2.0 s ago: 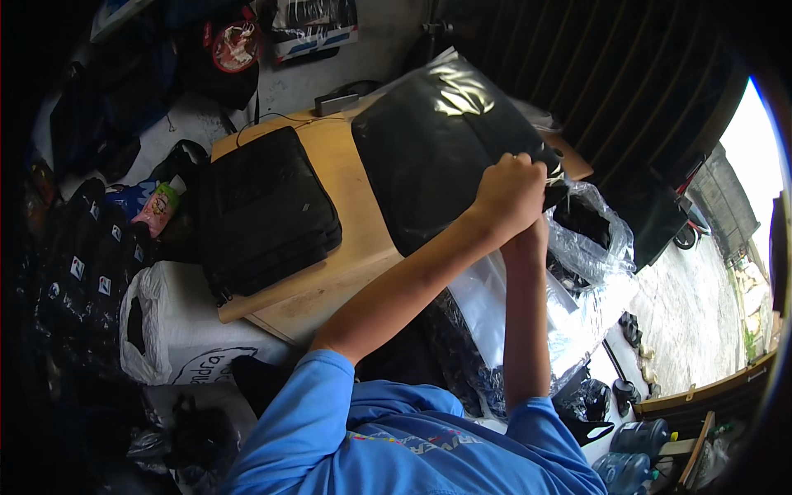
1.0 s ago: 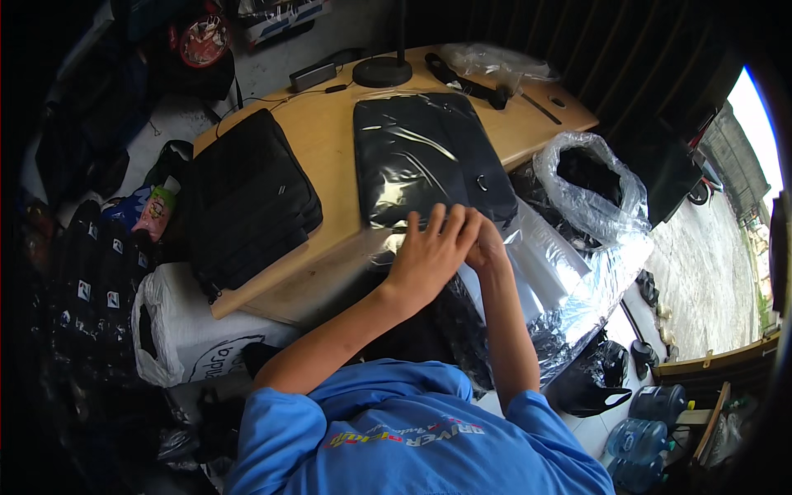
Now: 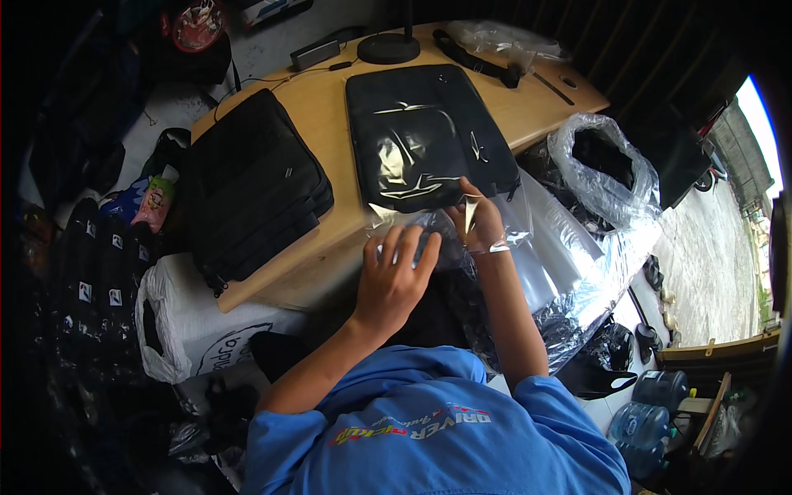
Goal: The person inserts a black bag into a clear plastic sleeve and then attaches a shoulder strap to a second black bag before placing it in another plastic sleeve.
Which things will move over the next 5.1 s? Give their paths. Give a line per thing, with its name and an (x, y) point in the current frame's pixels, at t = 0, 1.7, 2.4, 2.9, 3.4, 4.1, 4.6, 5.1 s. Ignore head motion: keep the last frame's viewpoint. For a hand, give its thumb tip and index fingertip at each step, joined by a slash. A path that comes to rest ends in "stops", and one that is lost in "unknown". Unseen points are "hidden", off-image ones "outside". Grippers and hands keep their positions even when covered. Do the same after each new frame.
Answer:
black laptop bag: (427, 136) (516, 53) (232, 428) (303, 443) outside (399, 491) (399, 491) hidden
clear plastic sleeve: (432, 157) (521, 68) (230, 426) (302, 441) outside (392, 489) (392, 489) hidden
left hand: (418, 256)/(431, 234) (369, 242)/(365, 225) (228, 467)/(224, 455) (293, 483)/(287, 476) outside/(294, 494) (345, 469)/(346, 469) (301, 425)/(301, 422) (227, 275)/(211, 265)
right hand: (465, 177)/(457, 182) (634, 95)/(630, 69) (245, 452)/(225, 456) (284, 402)/(265, 405) (286, 342)/(275, 341) (308, 322)/(306, 322) (308, 333)/(301, 337) (282, 226)/(268, 213)

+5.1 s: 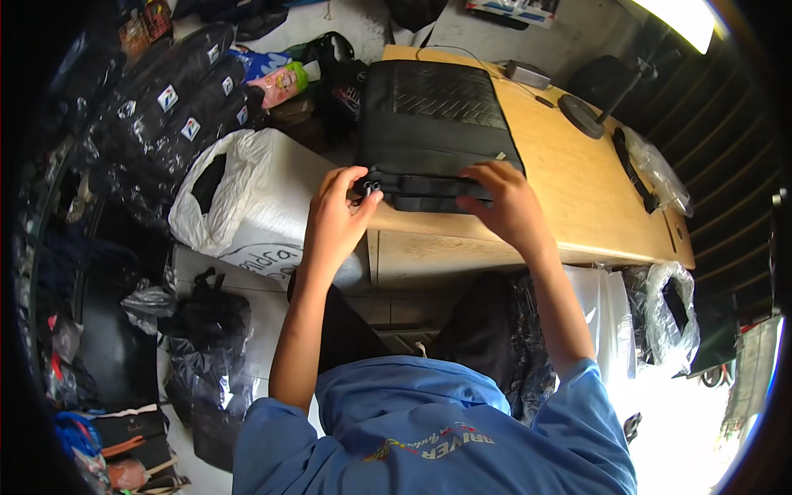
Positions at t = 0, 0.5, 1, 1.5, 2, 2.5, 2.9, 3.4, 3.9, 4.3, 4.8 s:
black laptop bag with chevron panel: (436, 124) (450, 130) (531, 178) (566, 199) stops
black shoulder strap: (632, 171) (632, 171) (632, 171) (624, 160) (617, 156) (657, 163) (674, 139) (663, 111) (586, 94) (566, 127) (549, 68)
left hand: (369, 192)/(359, 171) (385, 185)/(383, 164) (436, 131)/(445, 122) (476, 217)/(485, 205) (464, 207)/(474, 192) (467, 177)/(471, 162) (651, 107)/(635, 70) (654, 98)/(664, 38) outside (523, 5)/outside (535, 31)/(551, 15)
right hand: (465, 191)/(466, 172) (503, 189)/(506, 178) (629, 226)/(632, 215) (640, 192)/(639, 179) (622, 177)/(625, 176) (663, 139)/(661, 131) unknown

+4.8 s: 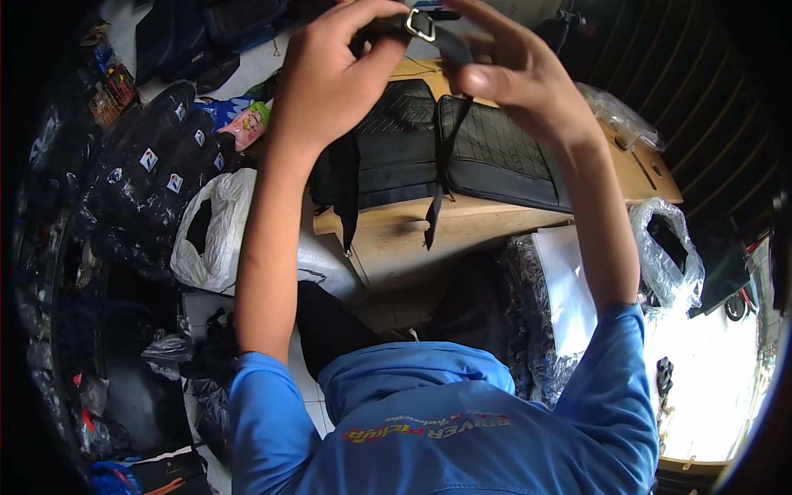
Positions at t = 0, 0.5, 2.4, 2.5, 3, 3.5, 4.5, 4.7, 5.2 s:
black laptop bag with chevron panel: (507, 155) (507, 155) (507, 155) (507, 155) (515, 160) (526, 157) (562, 163) (543, 170) (538, 164)
black shoulder strap: (448, 49) (405, 56) (493, 203) (497, 210) (571, 273) (570, 234) hidden hidden hidden
left hand: (396, 28)/(408, 9) (389, 71)/(408, 38) (492, 154)/(489, 157) (496, 163)/(492, 166) (510, 202)/(514, 180) (522, 160)/(524, 157) (556, 145)/(553, 139) (553, 156)/(552, 150) (508, 170)/(521, 161)
right hand: (443, 47)/(443, 1) outside (484, 229)/(485, 217) (491, 239)/(491, 229) (561, 289)/(553, 284) (568, 229)/(558, 228) (536, 136)/(528, 133) (505, 208)/(503, 210) (480, 195)/(487, 209)

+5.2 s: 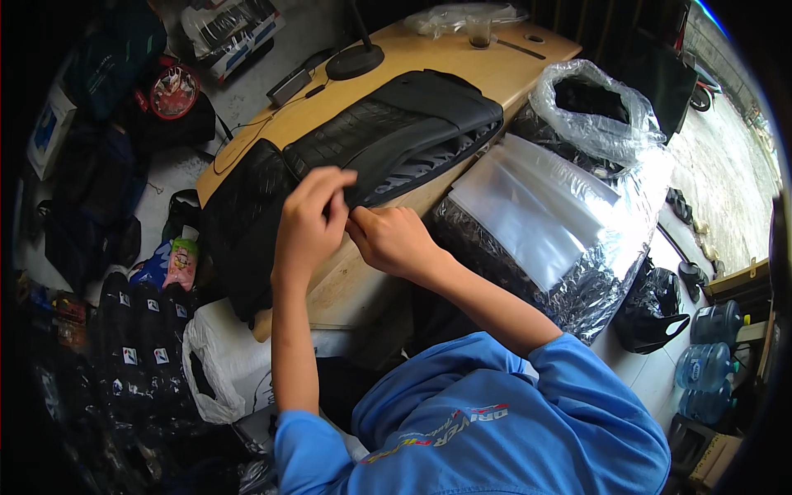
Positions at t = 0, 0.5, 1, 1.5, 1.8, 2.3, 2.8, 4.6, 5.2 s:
black laptop bag with chevron panel: (394, 136) (382, 135) (362, 138) (355, 150) (361, 151) (362, 141) stops
clear plastic sleeve: hidden hidden hidden hidden hidden (523, 208) (522, 204) (618, 31) (457, 151)
left hand: (346, 187)/(351, 169) (307, 215)/(308, 198) (260, 212)/(253, 199) (436, 171)/(434, 142) (438, 171)/(441, 148) (422, 183)/(435, 155) (474, 235)/(478, 222) (525, 261)/(536, 230) (392, 110)/(403, 97)
right hand: (346, 224)/(364, 228) (436, 171)/(431, 163) (482, 144)/(484, 142) (463, 170)/(471, 167) (470, 163)/(473, 161) (530, 219)/(543, 198) (537, 211)/(537, 203) unknown

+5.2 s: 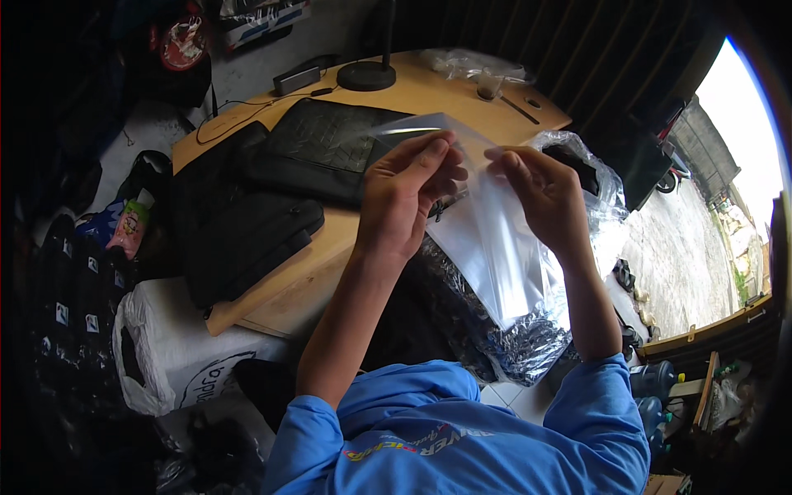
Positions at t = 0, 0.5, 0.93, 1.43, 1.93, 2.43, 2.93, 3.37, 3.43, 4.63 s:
black laptop bag with chevron panel: (340, 148) (340, 148) (340, 148) (340, 148) (376, 176) (434, 197) (563, 271) (543, 301) (550, 297) (495, 226)
clear plastic sleeve: (476, 192) (326, 308) (251, 308) (177, 304) (234, 224) (312, 145) (361, 153) (392, 157) (386, 158) (361, 137)
left hand: (438, 139)/(449, 131) (179, 241)/(194, 253) (147, 302)/(147, 289) (51, 207)/(58, 205) unknown
right hand: (500, 158)/(495, 152) (230, 280)/(227, 237) (301, 201)/(293, 200) (447, 158)/(469, 158) (459, 191)/(446, 194) (501, 231)/(495, 219) (620, 350)/(617, 338) (594, 342)/(591, 338) (602, 334)/(598, 331) (559, 270)/(543, 259)

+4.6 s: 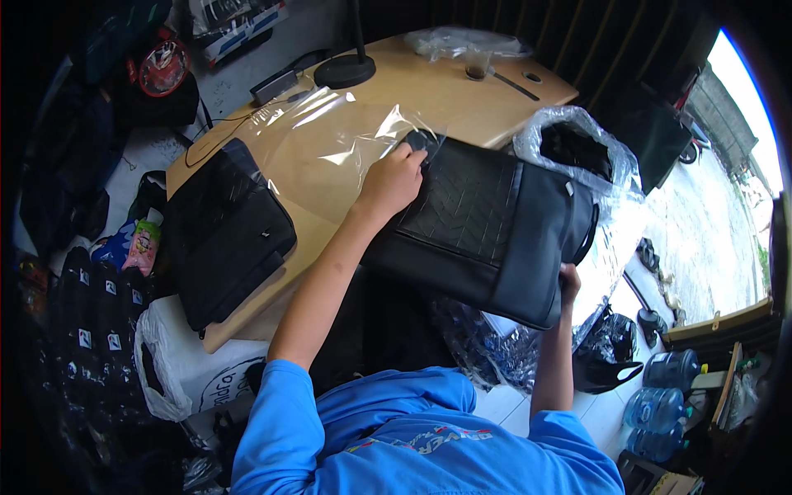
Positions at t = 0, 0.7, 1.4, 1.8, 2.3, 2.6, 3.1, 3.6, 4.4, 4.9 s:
black laptop bag with chevron panel: (483, 229) (486, 228) (509, 215) (493, 246) (481, 247) (485, 248) (476, 240) (468, 240) (457, 244) (460, 239)
clear plastic sleeve: (334, 142) (332, 143) (336, 155) (332, 154) (326, 152) (337, 149) (336, 142) (334, 146) (367, 143) (367, 148)
left hand: (424, 166)/(428, 152) (385, 182)/(388, 167) (381, 200)/(378, 185) (378, 185)/(372, 179) (420, 137)/(420, 131) (435, 160)/(453, 155) (423, 155)/(423, 147) (441, 134)/(440, 130) (427, 147)/(422, 136) (342, 205)/(341, 194)
right hand: (567, 268)/(549, 256) (571, 279)/(564, 259) (578, 272)/(569, 262) (572, 288)/(558, 280) (565, 287)/(553, 281) (563, 279)/(554, 279) (543, 285)/(531, 267) (541, 281)/(532, 259) (535, 281)/(528, 260) (541, 279)/(532, 262)

